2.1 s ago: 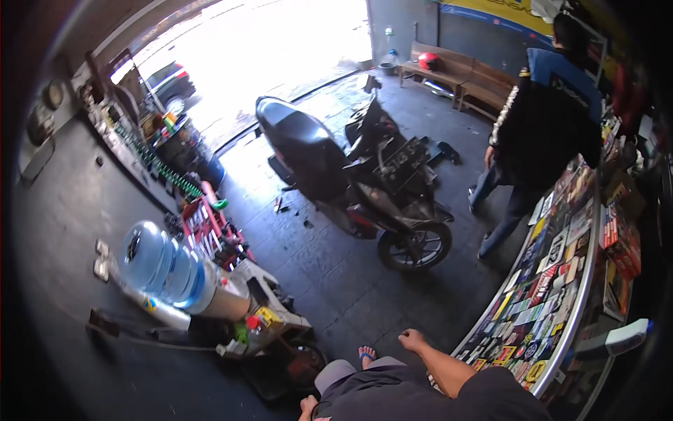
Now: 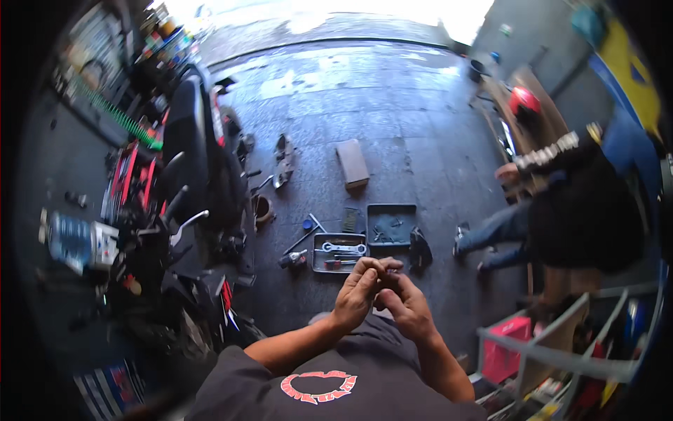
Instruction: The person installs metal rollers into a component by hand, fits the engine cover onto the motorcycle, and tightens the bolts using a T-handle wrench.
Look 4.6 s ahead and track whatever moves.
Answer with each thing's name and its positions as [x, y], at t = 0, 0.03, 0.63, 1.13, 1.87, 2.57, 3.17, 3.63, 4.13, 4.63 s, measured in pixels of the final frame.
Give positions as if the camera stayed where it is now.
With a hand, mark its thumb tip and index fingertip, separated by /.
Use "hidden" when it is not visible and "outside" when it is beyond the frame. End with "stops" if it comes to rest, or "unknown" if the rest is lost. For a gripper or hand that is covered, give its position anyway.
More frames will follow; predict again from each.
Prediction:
stack of small metal nuts: [381, 278] [379, 263] [310, 130] [279, 91] [272, 116] [283, 132] [292, 130] [293, 129] [292, 133] [292, 135]
left hand: [368, 275]/[379, 276] [369, 261]/[380, 260] [306, 131]/[306, 125] [275, 91]/[278, 90] [307, 161]/[313, 165] [312, 185]/[317, 188] [297, 144]/[300, 149] [292, 129]/[289, 129] [289, 133]/[290, 136] [293, 134]/[292, 136]
right hand: [388, 301]/[383, 287] [383, 284]/[380, 272] [313, 133]/[315, 127] [280, 92]/[281, 89] [272, 116]/[273, 116] [282, 131]/[282, 135] [294, 129]/[292, 129] [297, 131]/[293, 128] stops

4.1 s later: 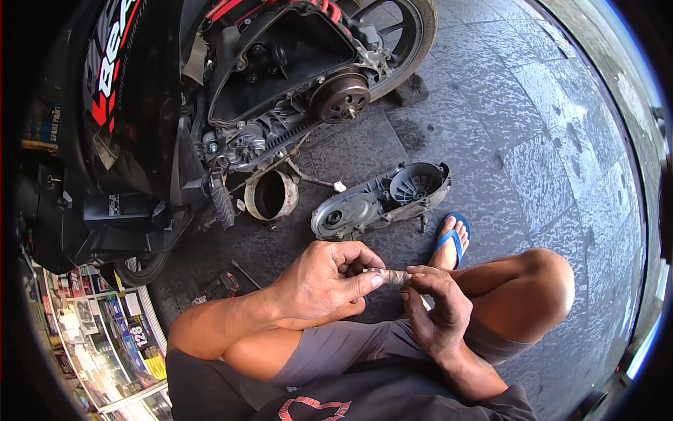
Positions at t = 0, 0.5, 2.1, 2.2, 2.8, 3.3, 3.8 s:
stack of small metal nuts: [392, 277] [384, 283] [415, 283] [417, 286] [442, 286] [400, 158] [390, 124]
single small metal nut: hidden hidden [385, 272] [366, 250] [413, 270] [343, 144] [346, 123]
left hand: [380, 276]/[380, 272] [384, 290]/[383, 276] [386, 255]/[392, 264] [372, 240]/[378, 256] [419, 260]/[408, 261] [348, 147]/[350, 157] [347, 129]/[350, 130]
right hand: [404, 291]/[417, 276] [398, 295]/[403, 286] [407, 299]/[404, 261] [411, 303]/[408, 261] [420, 287]/[427, 272] [385, 157]/[389, 150] [375, 123]/[378, 124]

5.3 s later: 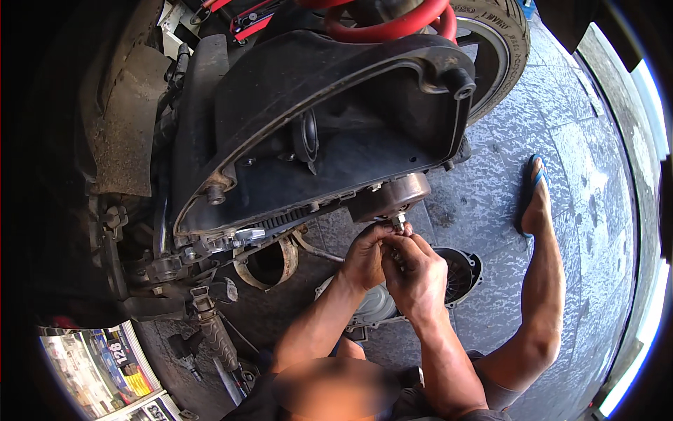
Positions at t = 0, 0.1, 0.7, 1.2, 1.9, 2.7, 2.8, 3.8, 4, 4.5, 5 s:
stack of small metal nuts: [399, 256] [400, 250] [420, 238] [395, 253] [432, 222] [412, 252] [415, 250] [400, 245] [436, 227] [419, 232] [391, 248]
left hand: [389, 227]/[401, 226] [387, 228]/[402, 224] [393, 229]/[396, 222] [366, 228]/[375, 225] [392, 230]/[401, 221] [388, 229]/[396, 227] [389, 229]/[397, 227] [363, 221]/[385, 217] [366, 218]/[387, 217] [388, 229]/[397, 218] [366, 228]/[383, 227]
right hand: [392, 251]/[393, 237] [395, 247]/[395, 234] [404, 229]/[401, 228] [386, 243]/[390, 235] [418, 219]/[420, 218] [402, 241]/[403, 239] [403, 238]/[405, 237] [394, 240]/[397, 233] [425, 223]/[421, 225] [404, 226]/[402, 222] [385, 242]/[389, 233]

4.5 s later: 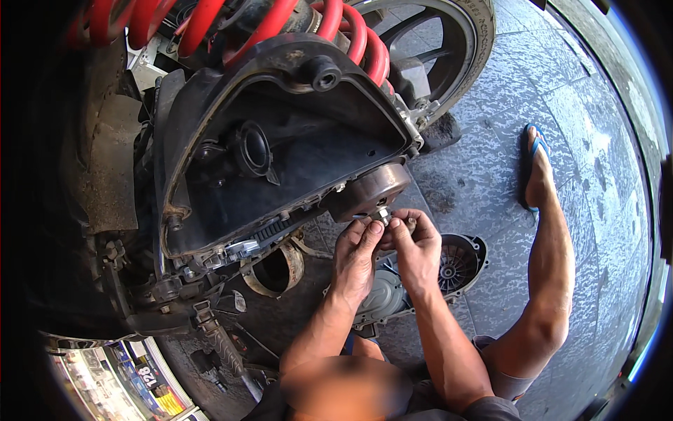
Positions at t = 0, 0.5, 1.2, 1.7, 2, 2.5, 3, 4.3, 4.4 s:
stack of small metal nuts: [410, 223] [382, 243] [424, 214] [415, 215] [391, 240] [406, 227] [410, 221] [390, 245] [386, 246]
left hand: [376, 224]/[386, 212] [355, 226]/[374, 222] [378, 223]/[386, 222] [378, 223]/[386, 219] [373, 224]/[377, 225] [358, 222]/[369, 219] [378, 225]/[377, 223] [357, 226]/[363, 229] [332, 222]/[354, 230]
right hand: [394, 219]/[392, 215] [375, 238]/[377, 228] [403, 214]/[402, 212] [395, 215]/[396, 211] [373, 237]/[378, 231] [397, 227]/[401, 220] [394, 220]/[392, 220] [378, 240]/[381, 231] [377, 240]/[380, 234]

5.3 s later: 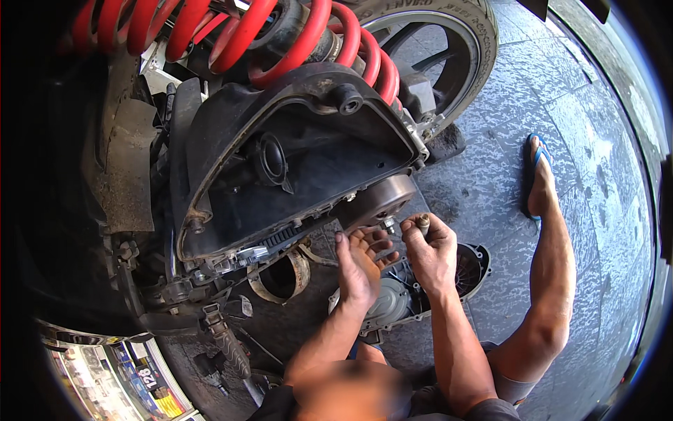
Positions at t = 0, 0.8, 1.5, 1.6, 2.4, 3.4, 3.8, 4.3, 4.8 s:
stack of small metal nuts: [423, 224] [417, 222] [424, 216] [426, 214] [424, 216] [428, 210] [423, 211] stops
left hand: [333, 233]/[373, 227] [332, 240]/[362, 228] [324, 232]/[360, 223] [322, 232]/[359, 220] [319, 234]/[358, 219] [319, 235]/[358, 217] [328, 228]/[376, 214] [319, 231]/[364, 211] [328, 235]/[367, 224]

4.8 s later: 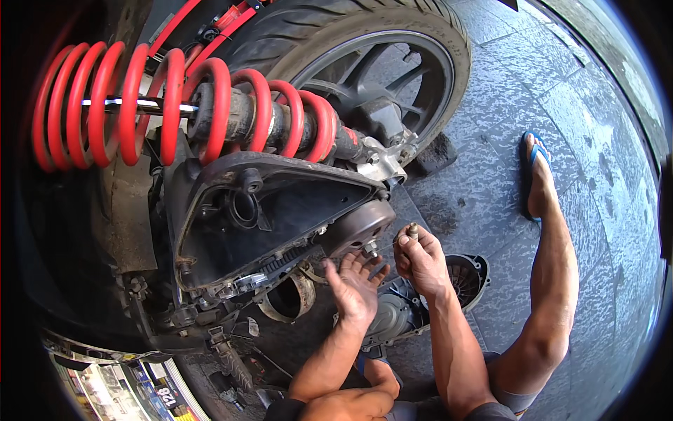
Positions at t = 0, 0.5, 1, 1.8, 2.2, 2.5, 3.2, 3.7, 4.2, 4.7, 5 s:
left hand: [320, 259]/[361, 245] [322, 255]/[370, 241] [312, 255]/[359, 230] [325, 253]/[365, 237] [309, 260]/[353, 240] [327, 256]/[366, 246] [337, 259]/[367, 254] [315, 254]/[364, 233] [303, 261]/[349, 238] [323, 264]/[357, 252] [311, 258]/[357, 233]

